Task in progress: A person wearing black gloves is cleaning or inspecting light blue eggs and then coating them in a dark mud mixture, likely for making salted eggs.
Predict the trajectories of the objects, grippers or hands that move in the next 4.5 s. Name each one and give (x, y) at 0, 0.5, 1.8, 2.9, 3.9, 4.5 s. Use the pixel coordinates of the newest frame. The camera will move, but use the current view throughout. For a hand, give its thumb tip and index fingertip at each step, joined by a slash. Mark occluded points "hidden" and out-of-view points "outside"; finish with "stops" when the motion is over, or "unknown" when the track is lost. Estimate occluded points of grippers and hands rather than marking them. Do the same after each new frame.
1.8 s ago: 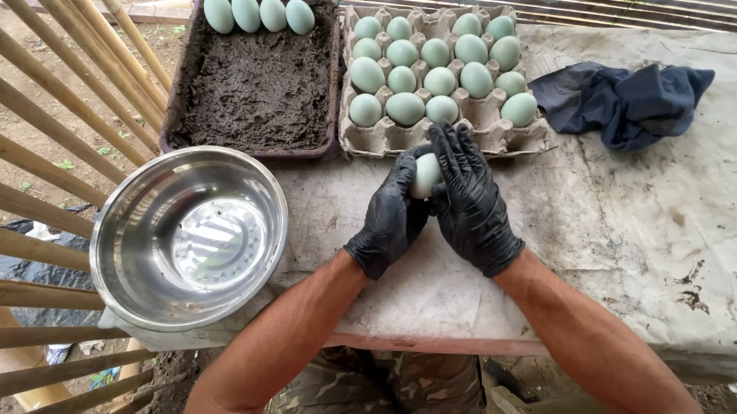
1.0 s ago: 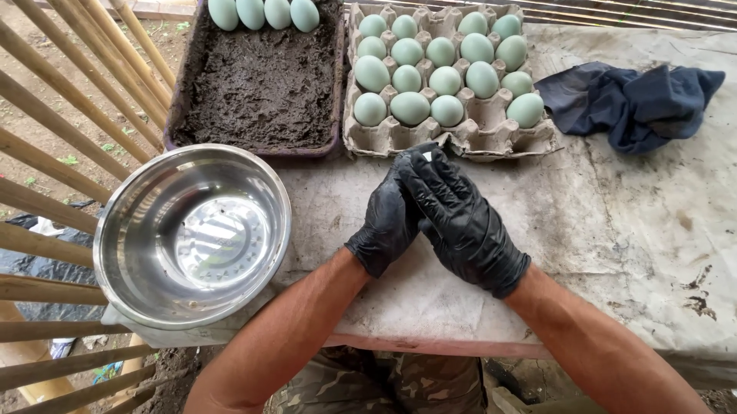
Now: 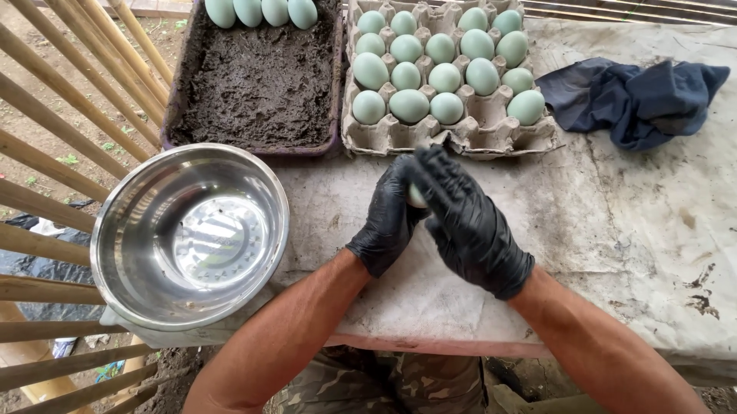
light blue egg: (419, 190) (422, 188) hidden (422, 189) (412, 158) (434, 173)
left hand: (424, 171)/(433, 170) (417, 164)/(430, 176) (416, 143)/(438, 165) (417, 148)/(441, 179) (423, 146)/(434, 150) (432, 151)/(441, 153)
right hand: (418, 217)/(406, 167) (418, 202)/(414, 151) (394, 222)/(384, 171) (407, 205)/(413, 148) (405, 222)/(396, 170) (463, 158)/(461, 121)

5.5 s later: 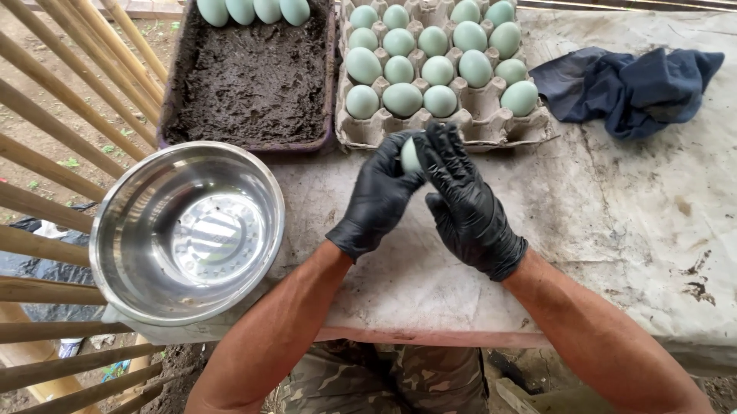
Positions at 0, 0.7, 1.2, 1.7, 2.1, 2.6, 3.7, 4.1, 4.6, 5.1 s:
light blue egg: (415, 156) (423, 150) (417, 160) (416, 154) (415, 150) (432, 178) (428, 183) (420, 182) (407, 165) (413, 167)
small dark sandpaper piece: hidden hidden hidden hidden (461, 143) hidden hidden hidden (419, 200) (425, 181)
left hand: (438, 167)/(423, 130) (447, 163)/(429, 125) (439, 166)/(429, 138) (439, 178)/(429, 168) (403, 132)/(415, 117) (433, 161)/(434, 148) (407, 145)/(437, 171) (403, 150)/(424, 171) (399, 130)/(413, 152) (411, 137)/(416, 153)
right hand: (427, 193)/(415, 146) (437, 180)/(433, 139) (424, 194)/(413, 147) (421, 199)/(406, 155) (469, 136)/(468, 119) (427, 186)/(427, 123) (429, 178)/(423, 123) (412, 198)/(403, 147) (428, 224)/(423, 206) (562, 304)/(559, 274)

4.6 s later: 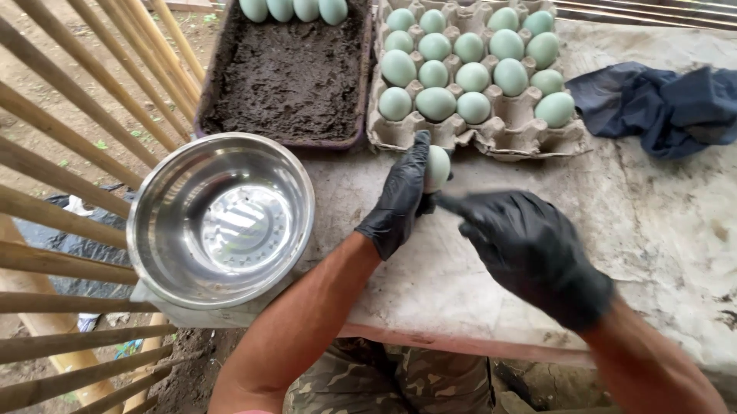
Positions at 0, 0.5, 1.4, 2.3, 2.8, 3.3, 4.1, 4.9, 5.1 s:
light blue egg: (435, 168) (442, 170) (450, 154) (460, 194) (461, 187) (461, 162) (468, 154) (500, 177) (471, 151)
small dark sandpaper piece: (450, 204) (458, 185) (470, 153) hidden hidden (476, 162) hidden hidden hidden
left hand: (430, 133)/(442, 155) (442, 140)/(445, 156) (442, 135)/(463, 143) (458, 147)/(477, 158) (461, 152)/(466, 167) (438, 137)/(474, 152) (450, 127)/(473, 131) (479, 151)/(498, 153) (451, 136)/(485, 140)
right hand: (458, 229)/(454, 210) (596, 319)/(596, 288) (434, 217)/(431, 165) (460, 190)/(461, 141) (474, 189)/(465, 146) (456, 227)/(448, 175) (470, 207)/(474, 145) (500, 198)/(522, 127) (464, 226)/(475, 166)

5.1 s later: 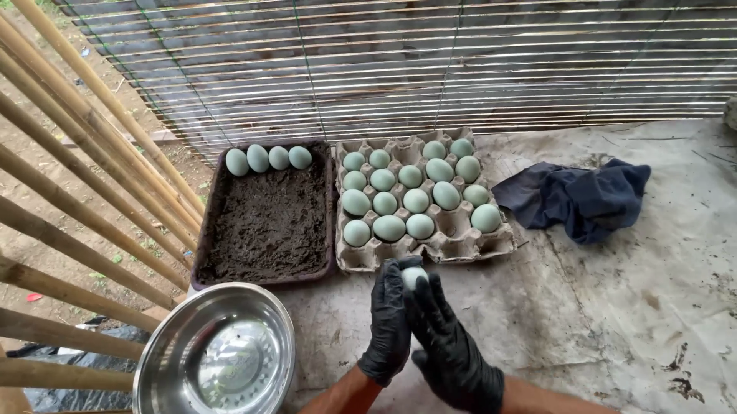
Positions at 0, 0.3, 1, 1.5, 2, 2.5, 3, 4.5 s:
light blue egg: (415, 279) (418, 282) (416, 290) (406, 277) (402, 260) (409, 267) (408, 277) (408, 284)
left hand: (396, 271)/(425, 268) (401, 273)/(423, 274) (391, 257)/(421, 266) (363, 257)/(414, 263) (385, 241)/(407, 243) (397, 248)/(411, 251) (389, 250)/(410, 258) (395, 253)/(417, 268)
right hand: (419, 346)/(418, 295) (427, 347)/(419, 294) (421, 326)/(407, 277) (408, 332)/(399, 288) (411, 309)/(403, 270) (414, 301)/(404, 266) (423, 315)/(411, 282) (416, 319)/(410, 275)

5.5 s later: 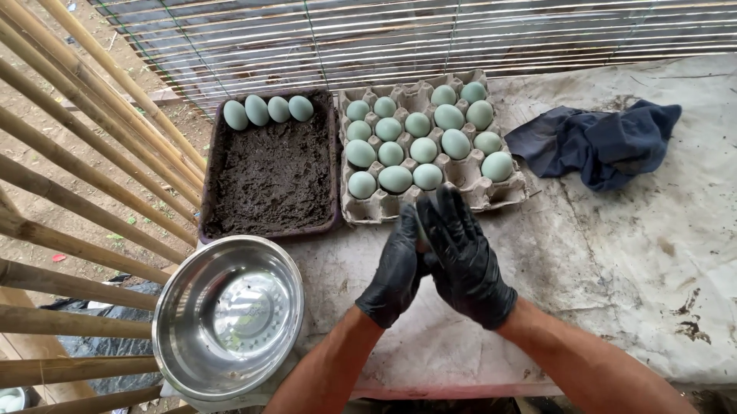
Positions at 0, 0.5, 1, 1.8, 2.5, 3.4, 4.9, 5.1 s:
light blue egg: (421, 235) (424, 219) (429, 242) (406, 237) (406, 240) (415, 248) (412, 215) (422, 225)
left hand: (410, 197)/(435, 211) (417, 210)/(431, 207) (404, 205)/(434, 220) (398, 204)/(420, 218) (382, 205)/(422, 228) (382, 210)/(418, 232) (392, 201)/(422, 203) (412, 188)/(432, 200)
right hand: (424, 256)/(416, 214) (418, 276)/(414, 233) (433, 266)/(430, 222) (417, 302)/(401, 256) (416, 295)/(395, 266) (429, 277)/(423, 231) (420, 277)/(406, 242) (424, 252)/(418, 212)

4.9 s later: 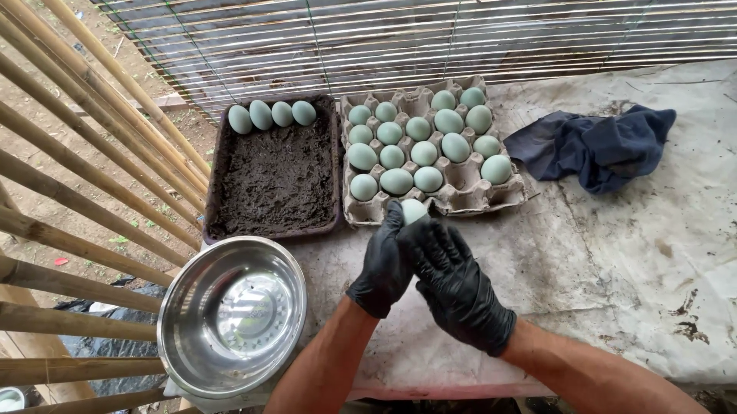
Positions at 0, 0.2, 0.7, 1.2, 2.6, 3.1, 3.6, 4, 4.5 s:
light blue egg: (413, 215) (423, 224) (417, 211) (436, 233) (424, 231) (419, 214) (423, 226) (427, 224) (418, 209)
left hand: (394, 201)/(423, 203) (413, 188)/(433, 200) (414, 192)/(429, 195) (431, 210)/(436, 219) (418, 206)/(429, 202) (409, 194)/(427, 201) (436, 204)/(438, 194) (425, 205)/(436, 196) (411, 191)/(415, 186)
right hand: (421, 276)/(407, 240) (425, 251)/(419, 211) (415, 270)/(408, 234) (432, 239)/(430, 197) (423, 255)/(416, 216) (415, 272)/(405, 237) (428, 248)/(420, 209) (431, 243)/(428, 202) (423, 264)/(411, 225)

